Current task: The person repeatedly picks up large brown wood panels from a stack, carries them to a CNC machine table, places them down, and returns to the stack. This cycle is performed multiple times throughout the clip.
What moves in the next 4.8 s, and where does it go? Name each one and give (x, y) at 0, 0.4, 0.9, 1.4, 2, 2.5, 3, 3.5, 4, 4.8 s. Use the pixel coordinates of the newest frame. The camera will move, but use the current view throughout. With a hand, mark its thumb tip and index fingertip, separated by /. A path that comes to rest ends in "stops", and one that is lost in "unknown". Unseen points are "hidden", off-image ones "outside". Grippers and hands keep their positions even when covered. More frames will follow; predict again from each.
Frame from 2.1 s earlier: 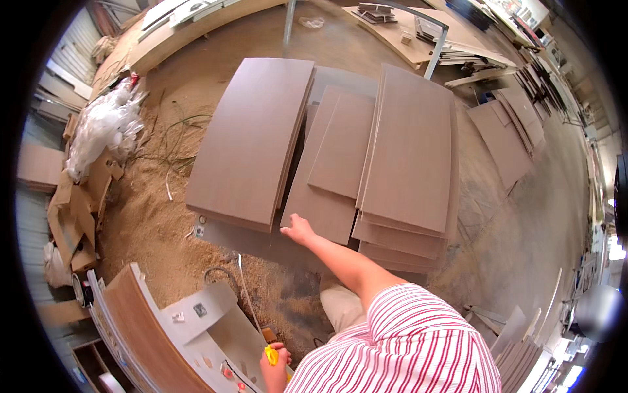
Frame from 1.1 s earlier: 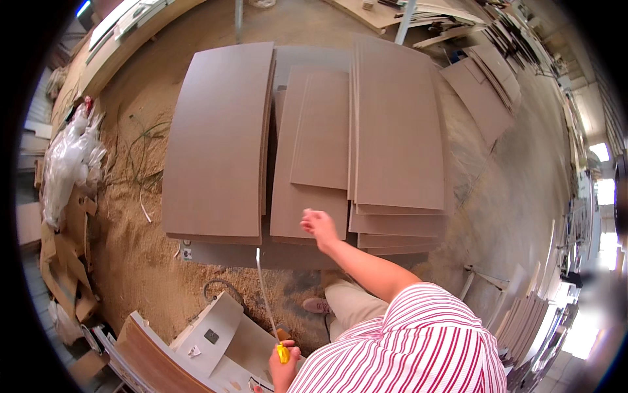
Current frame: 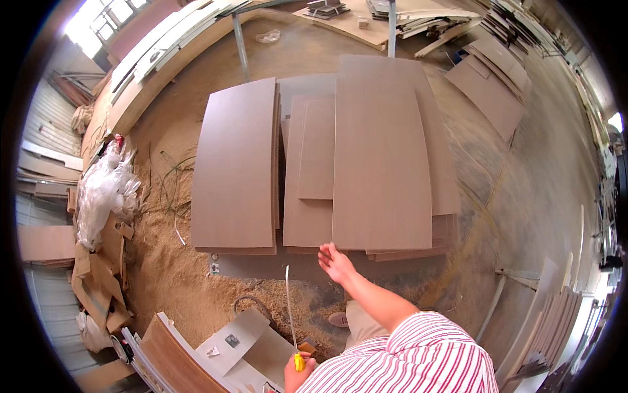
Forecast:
yellow air blow gun: (298, 362) (298, 350) (290, 367) (293, 361) (352, 325) (364, 297) (429, 316) (327, 353) outside outside
shorter brown wood panel: (381, 152) (366, 179) (322, 172) (274, 181) stops
large brown wood panel with label: (440, 157) (440, 157) (440, 157) (440, 157) (440, 143) (470, 129) (586, 242) (423, 181) (432, 359) outside
left hand: (313, 360)/(308, 356) (311, 350)/(307, 347) (307, 364)/(301, 360) (309, 360)/(304, 355) (359, 325)/(357, 318) (380, 296)/(373, 294) (438, 313)/(433, 305) (357, 333)/(325, 331) outside outside
right hand: (337, 243)/(332, 246) (398, 251)/(393, 249) (336, 245)/(340, 242) (307, 258)/(304, 265) (446, 217)/(454, 215) (442, 231)/(447, 228) (463, 296)/(467, 292) (371, 251)/(370, 253) (366, 235)/(344, 254) (178, 389)/(170, 380)

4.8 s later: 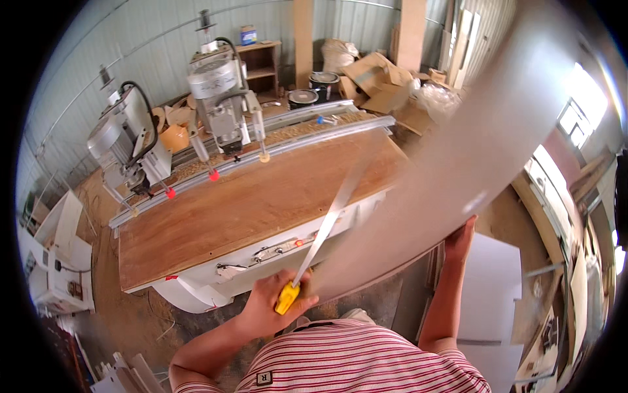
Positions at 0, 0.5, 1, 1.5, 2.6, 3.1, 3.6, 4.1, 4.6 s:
yellow air blow gun: (286, 298) (228, 316) (272, 304) (267, 271) (243, 304) (250, 303) (228, 341) (249, 305) (247, 292)
large brown wood panel with label: (451, 182) (307, 212) (312, 207) (310, 179) hidden (307, 180) (309, 192) (309, 193) (277, 197)
left hand: (311, 300)/(303, 280) (214, 299)/(217, 296) (258, 295)/(260, 296) (258, 261)/(258, 260) (252, 299)/(249, 299) (260, 299)/(257, 300) (236, 332)/(239, 334) (258, 297)/(260, 299) (259, 288)/(259, 288)
right hand: (472, 216)/(462, 204) (316, 177)/(328, 168) (331, 227)/(316, 207) (346, 221)/(320, 211) unknown

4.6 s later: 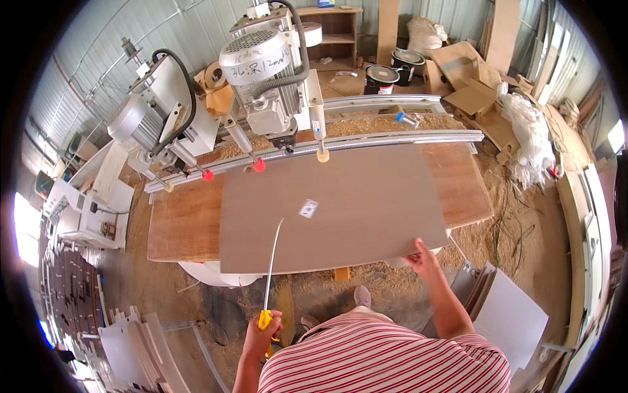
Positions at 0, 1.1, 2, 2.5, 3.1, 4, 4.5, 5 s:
yellow air blow gun: (265, 320) (221, 335) (220, 340) (207, 346) (214, 314) (245, 347) outside outside
large brown wood panel with label: (329, 208) (235, 219) (236, 219) (239, 220) (237, 219) (234, 302) (166, 384) outside
left hand: (278, 320)/(279, 318) (231, 336)/(233, 334) (231, 340)/(232, 341) (221, 348)/(224, 348) (218, 306)/(220, 306) (247, 339)/(244, 337) outside outside
right hand: (418, 239)/(413, 241) (304, 249)/(304, 254) (303, 250)/(303, 255) (330, 268)/(325, 269) (327, 249)/(329, 249) (342, 268)/(349, 254) (195, 314)/(203, 300) (127, 341)/(134, 341)

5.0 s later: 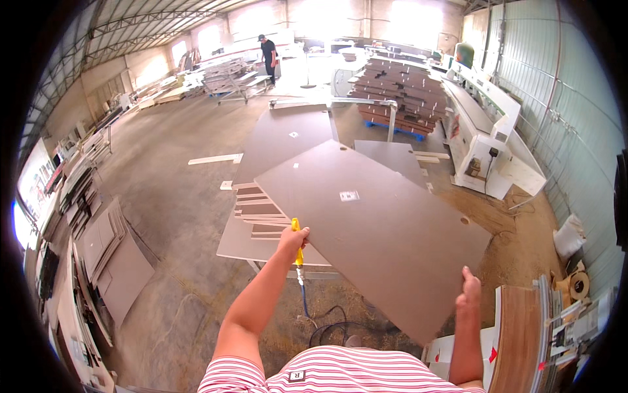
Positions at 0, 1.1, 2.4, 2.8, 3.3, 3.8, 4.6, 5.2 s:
yellow air blow gun: (296, 232) (246, 202) outside outside outside outside hidden hidden
large brown wood panel with label: (373, 221) (290, 143) hidden hidden hidden hidden hidden hidden
left hand: (309, 230)/(305, 235) (252, 206)/(248, 200) outside outside outside outside unknown
right hand: (464, 265)/(457, 269) (298, 194)/(291, 203) outside outside outside outside/(230, 387) outside outside

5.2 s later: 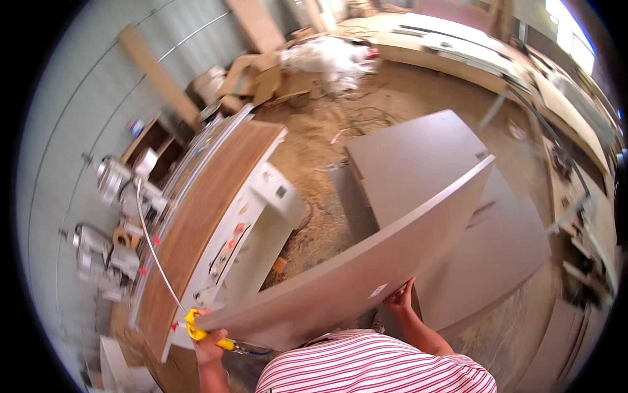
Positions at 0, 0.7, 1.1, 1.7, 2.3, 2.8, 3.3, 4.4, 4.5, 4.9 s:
yellow air blow gun: (196, 327) (180, 324) (199, 313) (205, 277) (217, 317) (206, 322) (202, 320) (201, 314) (194, 323) (204, 304)
large brown wood panel with label: (363, 275) (229, 253) (224, 232) (207, 195) (210, 202) (211, 202) (212, 202) (222, 205) (222, 204) (219, 211)
left hand: (223, 332)/(203, 314) (180, 312)/(182, 315) (202, 308)/(193, 306) (209, 275)/(203, 271) (219, 312)/(214, 312) (209, 316)/(205, 314) (205, 314)/(202, 312) (205, 307)/(204, 307) (199, 311)/(198, 313) (209, 298)/(209, 297)
right hand: (413, 277)/(391, 275) (289, 250)/(288, 256) (274, 225)/(275, 231) (244, 227)/(246, 231) (232, 218)/(235, 222) (231, 216)/(235, 220) (232, 216)/(236, 221) (262, 174)/(268, 178) (263, 177)/(268, 180) (260, 186)/(265, 189)

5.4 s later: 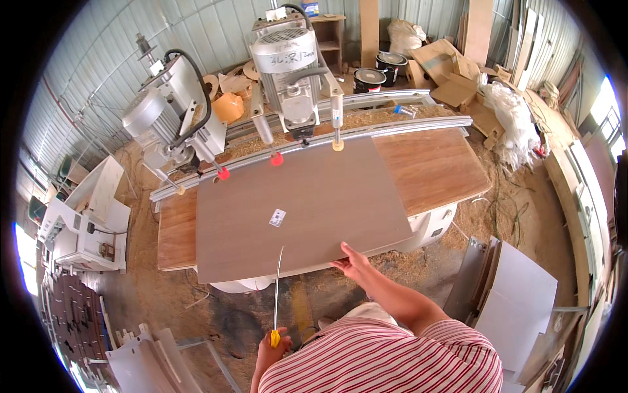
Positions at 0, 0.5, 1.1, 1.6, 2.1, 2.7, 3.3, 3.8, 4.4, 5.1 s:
yellow air blow gun: (275, 338) (255, 349) (258, 340) (262, 341) (264, 355) (257, 307) (290, 337) outside outside hidden
large brown wood panel with label: (297, 210) (268, 217) (269, 218) (272, 218) (272, 218) (272, 222) (309, 267) (228, 376) outside hidden
left hand: (288, 338)/(285, 332) (267, 348)/(266, 344) (270, 339)/(269, 336) (276, 343)/(277, 346) (270, 348)/(272, 346) (255, 297)/(257, 298) (290, 326)/(290, 328) outside outside unknown
right hand: (344, 243)/(341, 247) (305, 250)/(303, 254) (304, 251)/(302, 255) (324, 268)/(323, 269) (382, 248)/(378, 250) (366, 243)/(364, 239) (394, 227)/(394, 222) (289, 289)/(288, 276) (155, 383)/(160, 379) outside

